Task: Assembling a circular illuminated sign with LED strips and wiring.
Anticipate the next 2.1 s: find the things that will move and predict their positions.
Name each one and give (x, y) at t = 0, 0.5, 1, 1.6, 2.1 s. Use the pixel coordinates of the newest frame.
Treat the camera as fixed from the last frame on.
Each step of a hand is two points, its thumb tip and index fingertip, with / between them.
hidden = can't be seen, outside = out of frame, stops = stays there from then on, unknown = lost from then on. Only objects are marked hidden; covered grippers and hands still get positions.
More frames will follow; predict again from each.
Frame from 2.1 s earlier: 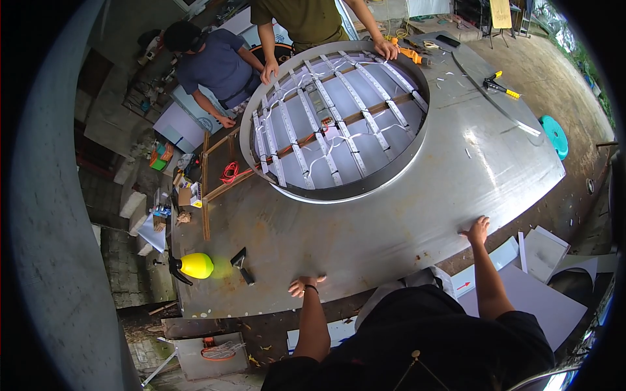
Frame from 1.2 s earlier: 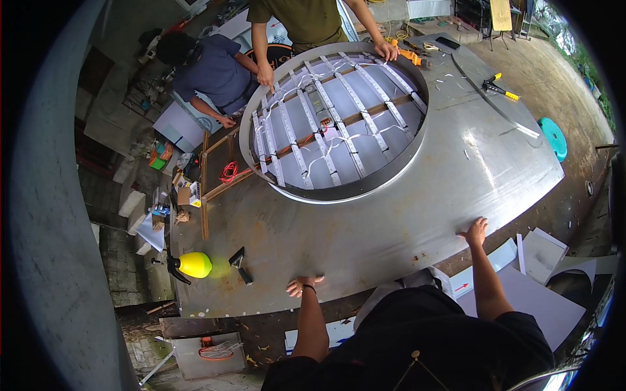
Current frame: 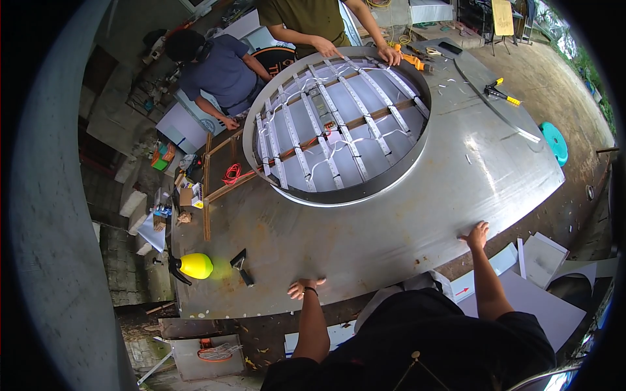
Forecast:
right hand: (461, 241)/(485, 222) (459, 242)/(485, 222) (460, 241)/(486, 221) (462, 208)/(479, 210) (459, 206)/(476, 213)

